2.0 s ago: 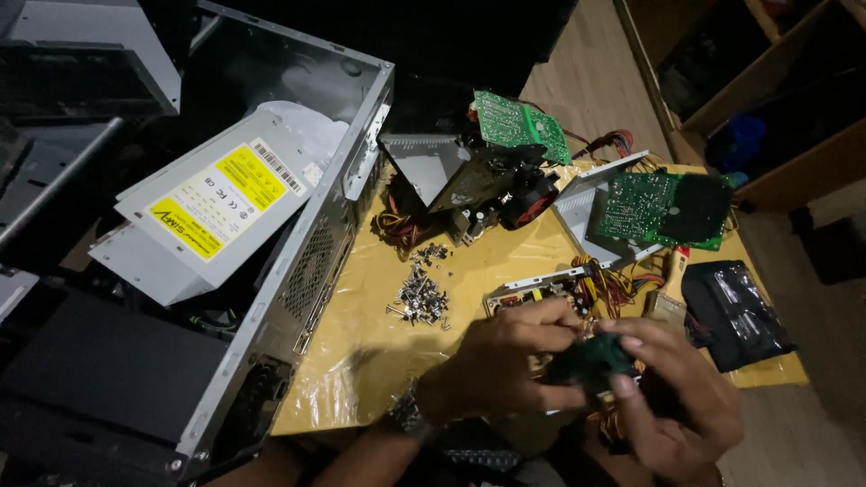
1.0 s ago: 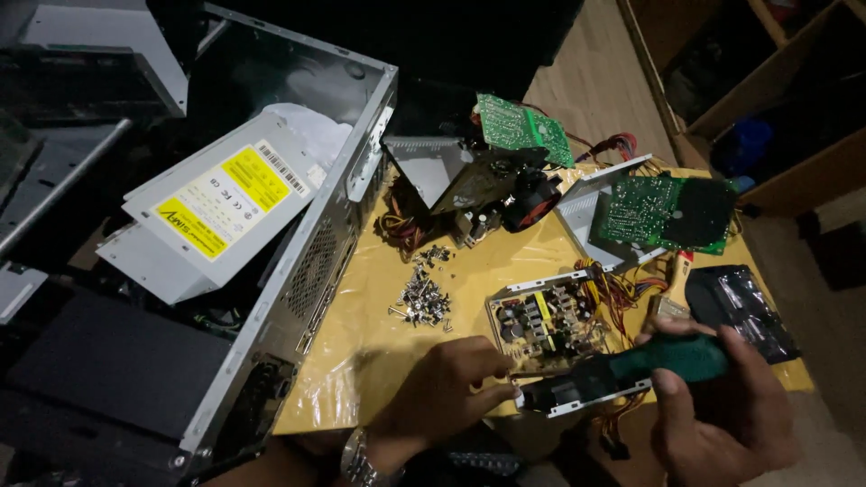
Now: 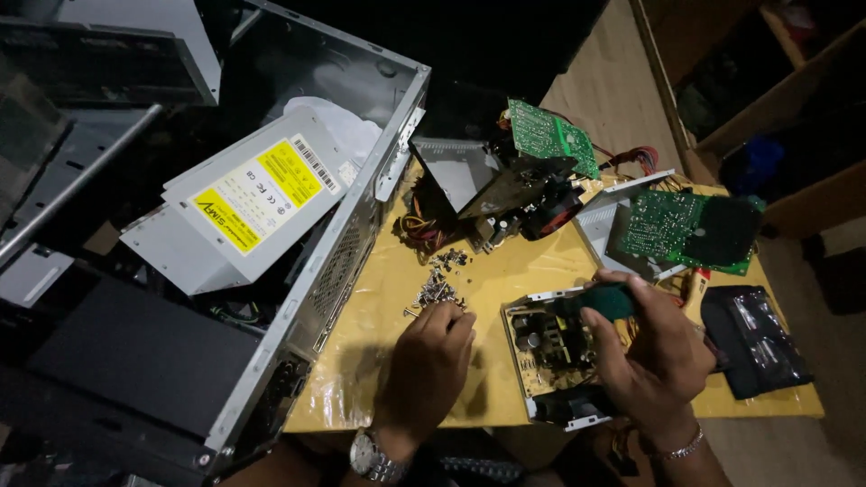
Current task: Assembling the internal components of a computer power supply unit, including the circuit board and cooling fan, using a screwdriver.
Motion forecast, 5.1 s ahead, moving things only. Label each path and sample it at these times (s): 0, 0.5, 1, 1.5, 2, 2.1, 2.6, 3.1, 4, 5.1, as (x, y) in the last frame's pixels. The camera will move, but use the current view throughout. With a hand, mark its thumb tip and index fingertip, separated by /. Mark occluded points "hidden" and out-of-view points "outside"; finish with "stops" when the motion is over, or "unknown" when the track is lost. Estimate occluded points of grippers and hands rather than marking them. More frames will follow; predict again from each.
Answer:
green-handled screwdriver: (579, 304) (569, 299) (570, 286) (574, 291) (571, 289) (574, 291) (576, 284) (579, 289) (579, 295) (596, 291)
left hand: (466, 334)/(471, 320) (468, 337)/(472, 319) (475, 337)/(472, 319) (479, 335)/(476, 313) (479, 335)/(474, 311) (478, 336)/(476, 314) (480, 337)/(474, 312) (481, 338)/(475, 311) (482, 339)/(476, 314) (571, 310)/(592, 283)
right hand: (585, 313)/(631, 282) (563, 306)/(609, 276) (566, 290)/(595, 246) (603, 296)/(602, 250) (601, 292)/(602, 243) (580, 296)/(600, 256) (610, 286)/(614, 239) (606, 294)/(620, 247) (591, 302)/(612, 268) (595, 301)/(615, 260)

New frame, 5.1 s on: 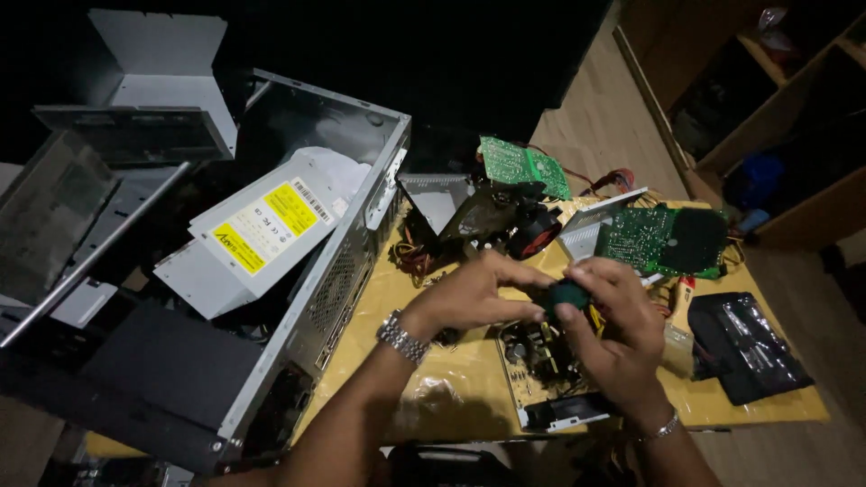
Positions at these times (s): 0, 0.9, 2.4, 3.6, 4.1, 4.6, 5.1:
left hand: (544, 318)/(563, 293) (555, 321)/(553, 299) (545, 318)/(532, 296) (546, 320)/(551, 293) (517, 309)/(517, 316) (491, 322)/(494, 318) (484, 326)/(480, 334)
right hand: (561, 307)/(572, 269) (549, 315)/(576, 282) (554, 308)/(570, 276) (544, 316)/(572, 283) (580, 313)/(614, 289) (551, 315)/(577, 288) (551, 314)/(577, 288)

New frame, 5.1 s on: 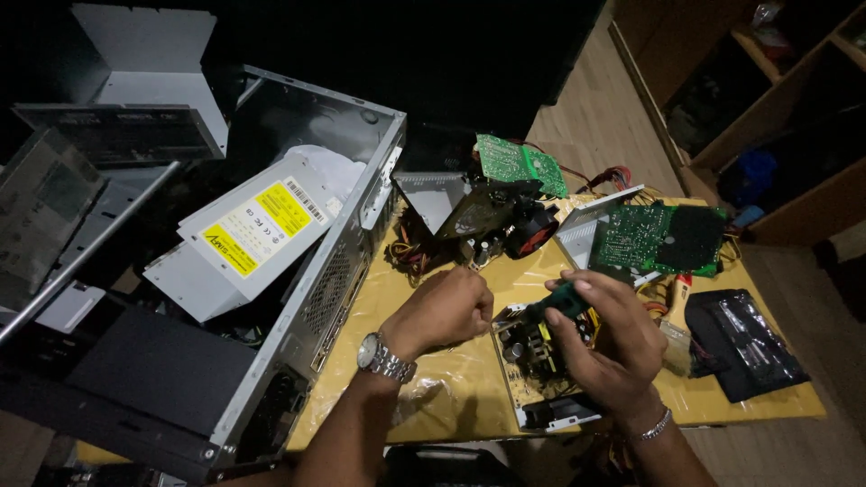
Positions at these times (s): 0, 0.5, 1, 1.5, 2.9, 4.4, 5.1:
green-handled screwdriver: (552, 303) (558, 306) (618, 299) (742, 362) (663, 366) (664, 357) (710, 395)
open power supply unit with circuit board and fan: (552, 365) (552, 365) (552, 365) (552, 365) (551, 359) (541, 346) (534, 348)
left hand: (482, 324)/(478, 332) (483, 340)/(482, 338) (461, 314)/(465, 326) (506, 305)/(498, 299) (601, 404)/(584, 404) (584, 359)/(580, 363) (588, 408)/(582, 375)
right hand: (549, 311)/(575, 284) (566, 312)/(597, 287) (663, 302)/(714, 289) (821, 373)/outside (692, 366)/(695, 366) (660, 373)/(662, 360) (738, 421)/(739, 404)

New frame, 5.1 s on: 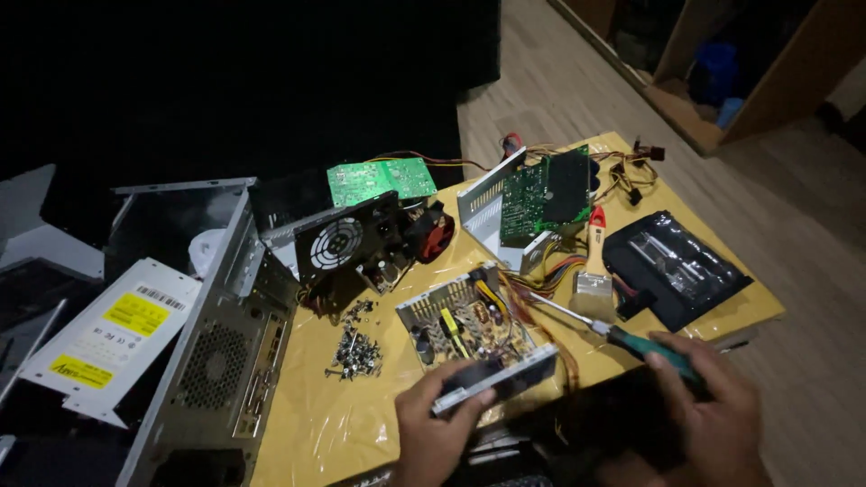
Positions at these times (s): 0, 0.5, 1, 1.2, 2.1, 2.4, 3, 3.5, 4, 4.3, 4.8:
green-handled screwdriver: (625, 340) (713, 347) (654, 349) (626, 339) (576, 310) (536, 295) (513, 270) (498, 275) (501, 265) stops
open power supply unit with circuit board and fan: (474, 341) (474, 346) (474, 343) (475, 342) (484, 336) (475, 328) (481, 321) (482, 320) (477, 322) stops
left hand: (491, 395)/(477, 364) (447, 323)/(445, 313) (449, 320)/(446, 309) (454, 321)/(444, 308) (454, 321)/(453, 302) (440, 309)/(444, 296) (519, 337)/(459, 298) (516, 326)/(459, 290) (522, 335)/(447, 267) (520, 325)/(447, 265) (499, 316)/(458, 282)
right hand: (654, 359)/(656, 339) (800, 359)/(822, 337) (748, 336)/(678, 302) (681, 375)/(726, 304) (566, 337)/(621, 276) (549, 302)/(603, 208) (530, 287)/(529, 191) (543, 279)/(532, 213) (549, 271)/(527, 207) (569, 280)/(563, 181) (563, 262)/(561, 192)

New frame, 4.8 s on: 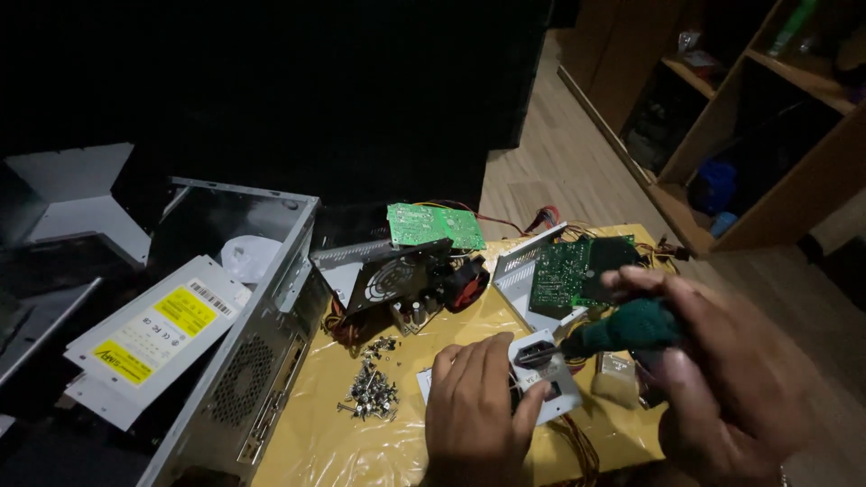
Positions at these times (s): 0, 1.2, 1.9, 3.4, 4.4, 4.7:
green-handled screwdriver: (604, 335) (621, 351) (629, 375) (631, 373) (702, 389) (697, 380)
left hand: (548, 384)/(513, 342) (539, 386)/(525, 361) (537, 391)/(526, 360) (533, 387)/(531, 363) (528, 382)/(530, 365) (527, 371)/(528, 368)
right hand: (667, 351)/(675, 287) (643, 364)/(697, 318) (620, 388)/(685, 335) (673, 406)/(692, 327) (780, 415)/outside (696, 402)/(709, 359)

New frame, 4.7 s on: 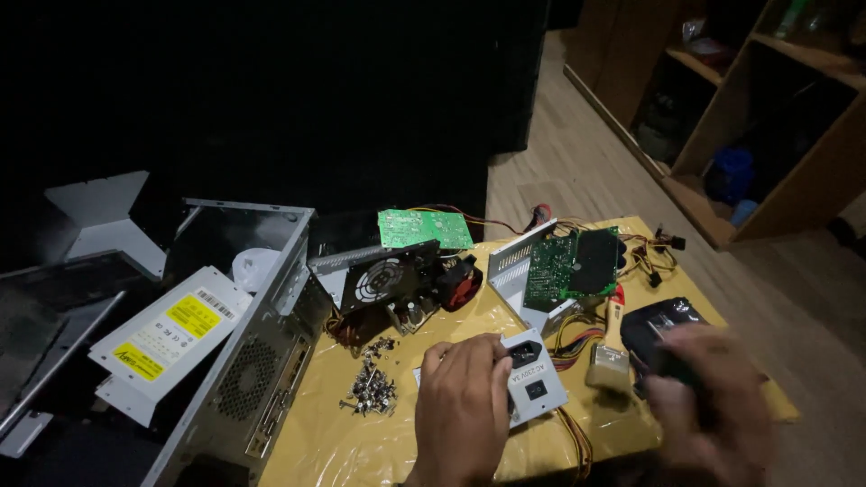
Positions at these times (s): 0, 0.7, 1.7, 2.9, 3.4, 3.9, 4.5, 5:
green-handled screwdriver: (660, 360) (583, 396) (693, 377) (619, 371) (613, 360) (623, 350) (631, 345) (623, 336)
left hand: (505, 360)/(506, 357) (365, 393)/(371, 393) (555, 425)/(530, 345) (559, 435)/(528, 352) (552, 429)/(525, 350) stops
right hand: (660, 381)/(670, 338) (540, 406)/(540, 365) (738, 364)/(782, 346) (624, 395)/(648, 322) (652, 398)/(672, 334) (673, 373)/(694, 314) (641, 362)/(700, 320) (648, 358)/(688, 295)

